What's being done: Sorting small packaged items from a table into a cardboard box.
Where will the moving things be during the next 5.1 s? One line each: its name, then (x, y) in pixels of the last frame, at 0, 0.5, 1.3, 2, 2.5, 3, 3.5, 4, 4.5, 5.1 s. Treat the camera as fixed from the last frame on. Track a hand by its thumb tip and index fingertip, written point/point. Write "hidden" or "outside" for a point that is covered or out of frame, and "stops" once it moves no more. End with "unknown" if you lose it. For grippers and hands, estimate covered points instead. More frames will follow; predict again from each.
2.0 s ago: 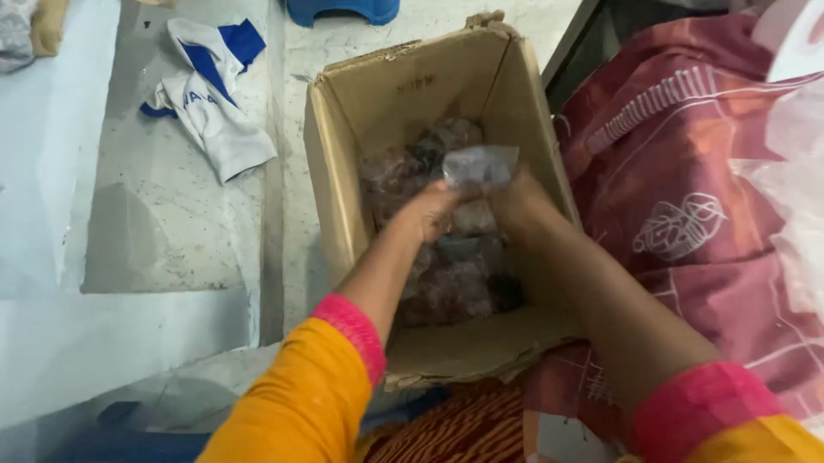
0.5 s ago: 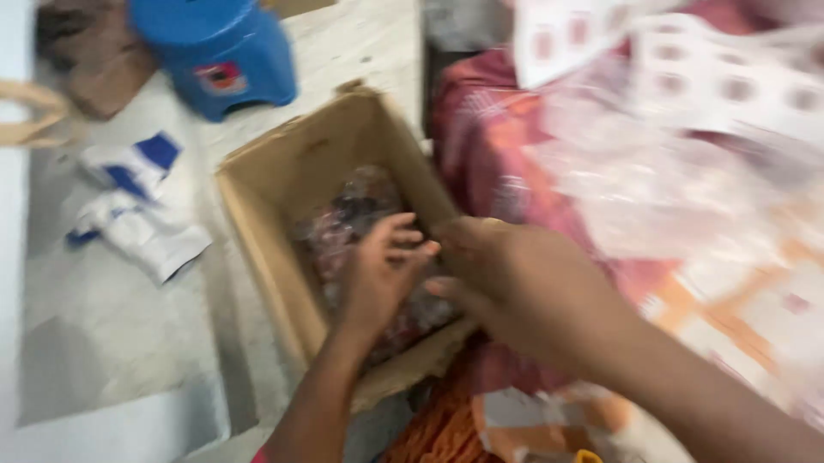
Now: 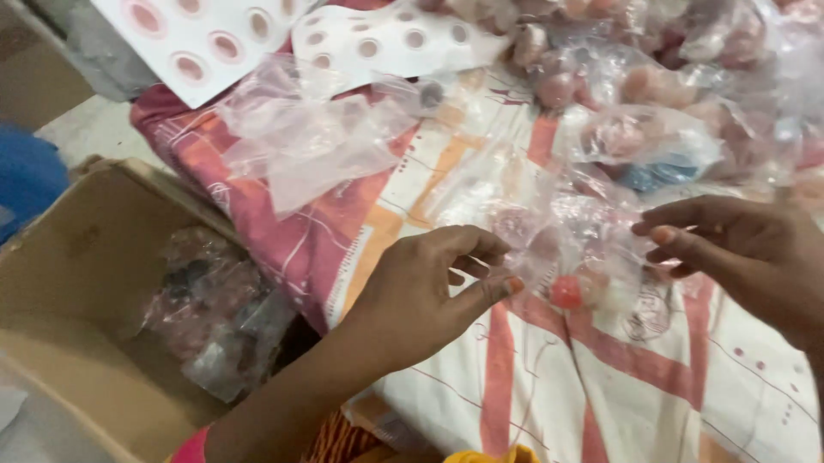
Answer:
zip bag of red and white caps: (586, 280) (616, 270) (698, 344) (516, 194) outside (202, 267) (234, 303) (220, 315) stops
small zip bag of pink caps: (605, 229) (605, 229) (639, 232) hidden hidden hidden hidden hidden hidden (629, 194)
left hand: (517, 282)/(497, 252) (594, 253)/(583, 222) (636, 339)/(633, 337) (461, 172)/(477, 168) (138, 269)/(142, 242) (275, 270)/(273, 266) (283, 332)/(278, 332) (248, 299)/(249, 296) (125, 178)/(129, 158) (639, 167)/(614, 138)
right hand: (666, 231)/(652, 219) (629, 256)/(650, 255) (690, 209)/(694, 196) (552, 235)/(535, 221) (154, 272)/(158, 241) (284, 263)/(276, 248) (316, 284)/(307, 281) (285, 290)/(283, 285) (174, 187)/(190, 178) (688, 166)/(704, 164)

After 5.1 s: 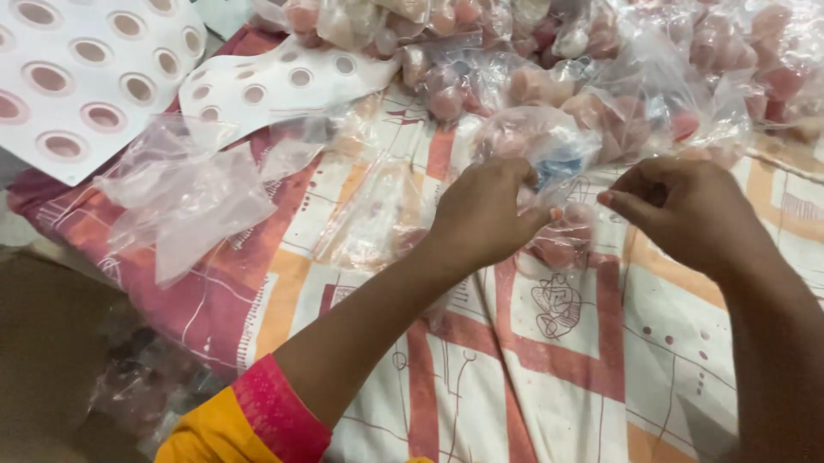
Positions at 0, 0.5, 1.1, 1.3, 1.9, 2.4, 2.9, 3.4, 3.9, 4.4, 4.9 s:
small zip bag of pink caps: (561, 231) (559, 218) (539, 186) (526, 175) (415, 179) outside (222, 304) (240, 318) (196, 339) stops
wide zip bag of dusky pink caps: (380, 225) (380, 225) (380, 225) (380, 225) (380, 225) (380, 225) (380, 225) (380, 225) (380, 225) (380, 225) (469, 234)
left hand: (556, 216)/(530, 187) (542, 203)/(535, 197) (526, 195)/(521, 179) (522, 180)/(518, 163) (418, 221)/(409, 159) (29, 357)/(46, 324) (235, 304)/(224, 316) (263, 329)/(253, 320) (71, 289)/(57, 278) (358, 207)/(327, 156) (461, 211)/(472, 184)
right hand: (608, 199)/(624, 193) (582, 198)/(584, 183) (588, 164)/(591, 169) (572, 177)/(568, 163) (447, 207)/(432, 162) (55, 352)/(66, 321) (246, 305)/(254, 302) (260, 330)/(259, 321) (107, 287)/(82, 271) (463, 190)/(435, 146) (492, 235)/(478, 189)

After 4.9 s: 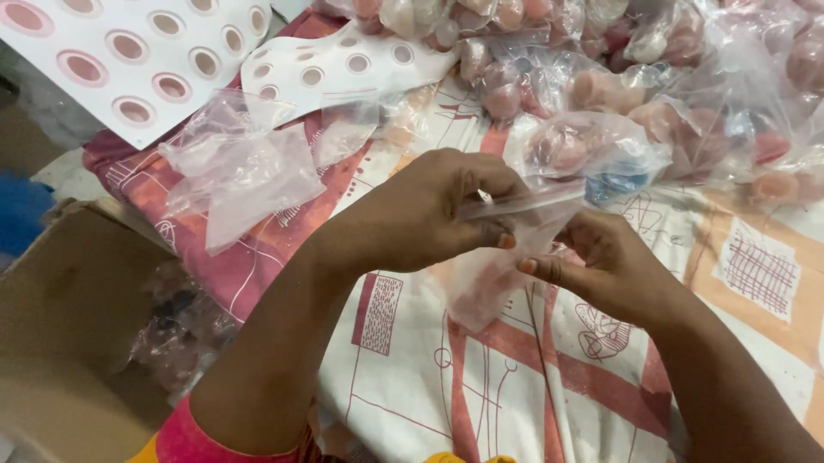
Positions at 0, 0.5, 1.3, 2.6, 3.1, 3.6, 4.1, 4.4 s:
wide zip bag of dusky pink caps: (505, 255) (486, 220) (473, 236) outside (140, 325) (279, 347) (268, 341) (191, 355)
left hand: (502, 240)/(516, 212) (442, 206)/(452, 214) (444, 224)/(438, 192) (48, 361)/(68, 314) (226, 304)/(245, 294) (297, 360)/(296, 361) (281, 349)/(281, 341) (221, 310)/(214, 304)
right hand: (532, 266)/(521, 215) (555, 206)/(543, 234) (527, 239)/(528, 197) (103, 309)/(122, 295) (160, 287)/(165, 246) (147, 306)/(162, 269) (149, 303)/(162, 266) (109, 293)/(118, 261)

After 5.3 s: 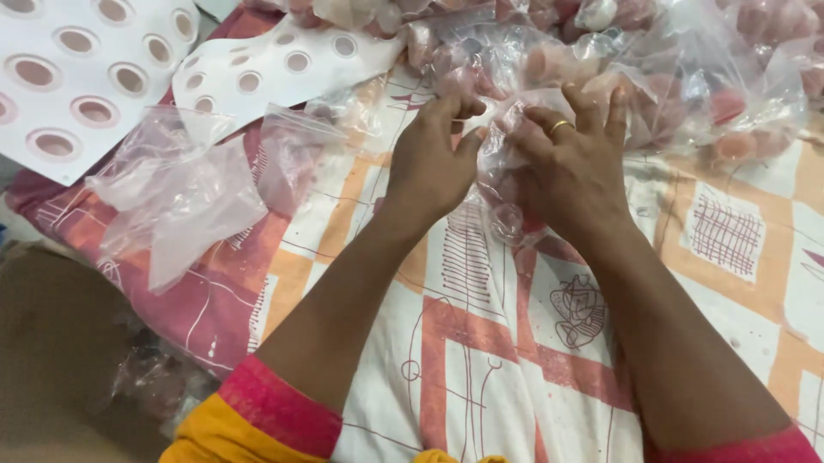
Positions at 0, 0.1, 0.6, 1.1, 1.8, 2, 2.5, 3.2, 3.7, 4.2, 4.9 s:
large zip bag of peach-pink caps: (530, 129) (528, 128) (517, 119) (483, 136) (480, 151) (475, 156) (477, 162) (474, 165) (474, 166) (468, 164) (475, 153)
left hand: (483, 131)/(477, 109) (470, 140)/(473, 112) (477, 122)/(464, 123) (463, 103)/(470, 93) (470, 120)/(472, 97) (474, 128)/(475, 109) (482, 136)/(482, 126) (482, 140)/(483, 133) (486, 144)/(489, 134) (469, 130)/(467, 122) (441, 114)/(435, 108)
right hand: (524, 163)/(514, 134) (526, 153)/(522, 134) (563, 99)/(557, 100) (561, 103)/(542, 113) (532, 118)/(535, 106) (527, 129)/(530, 111) (513, 135)/(515, 123) (504, 144)/(511, 137) (499, 146)/(505, 135) (512, 141)/(523, 127) (545, 125)/(556, 116)

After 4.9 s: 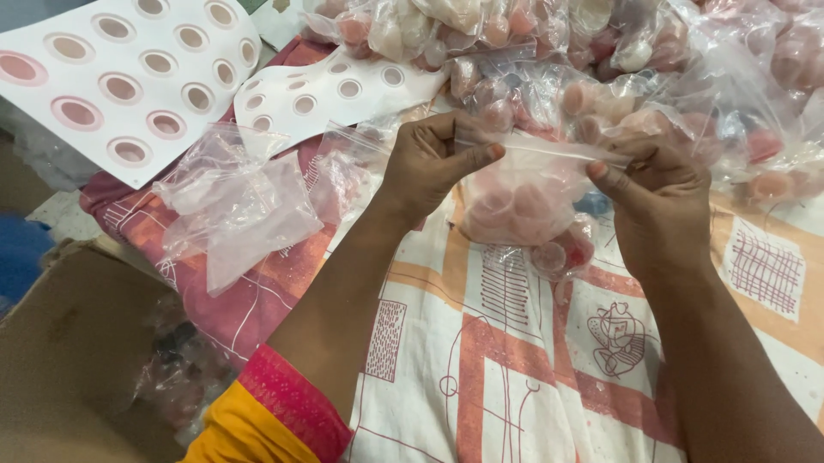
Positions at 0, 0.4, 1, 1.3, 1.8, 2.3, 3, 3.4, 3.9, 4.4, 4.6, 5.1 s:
large zip bag of peach-pink caps: (525, 190) (526, 189) (526, 193) (527, 195) (528, 197) (535, 193) (518, 198) (460, 198) outside (143, 439) (179, 416) (159, 438)
left hand: (496, 152)/(490, 146) (496, 156)/(496, 146) (500, 163)/(496, 151) (501, 166)/(499, 154) (505, 171)/(503, 161) (490, 160)/(489, 152) (485, 151)/(488, 156) (440, 220)/(458, 161) (42, 434)/(69, 377) (260, 390)/(258, 378) (275, 402)/(273, 392) (269, 407)/(262, 398)
right hand: (599, 168)/(610, 161) (617, 156)/(617, 156) (606, 159)/(605, 164) (597, 168)/(598, 162) (590, 172)/(591, 166) (611, 160)/(620, 165) (614, 158)/(613, 160) (519, 112)/(497, 121) (129, 419)/(148, 365) (257, 392)/(253, 367) (244, 400)/(238, 374) (180, 418)/(174, 414)

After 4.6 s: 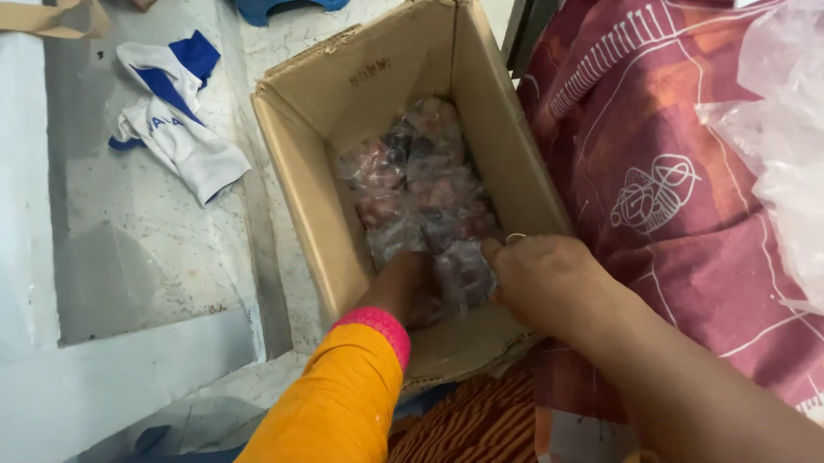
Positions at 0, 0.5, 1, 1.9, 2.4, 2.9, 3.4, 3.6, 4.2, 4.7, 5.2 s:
large zip bag of peach-pink caps: (457, 277) (438, 291) hidden hidden hidden hidden hidden hidden hidden hidden hidden
left hand: (435, 265)/(432, 250) (429, 266)/(424, 250) outside outside outside outside outside outside outside outside outside
right hand: (499, 296)/(498, 258) (470, 287)/(460, 274) outside outside outside outside outside outside outside outside outside

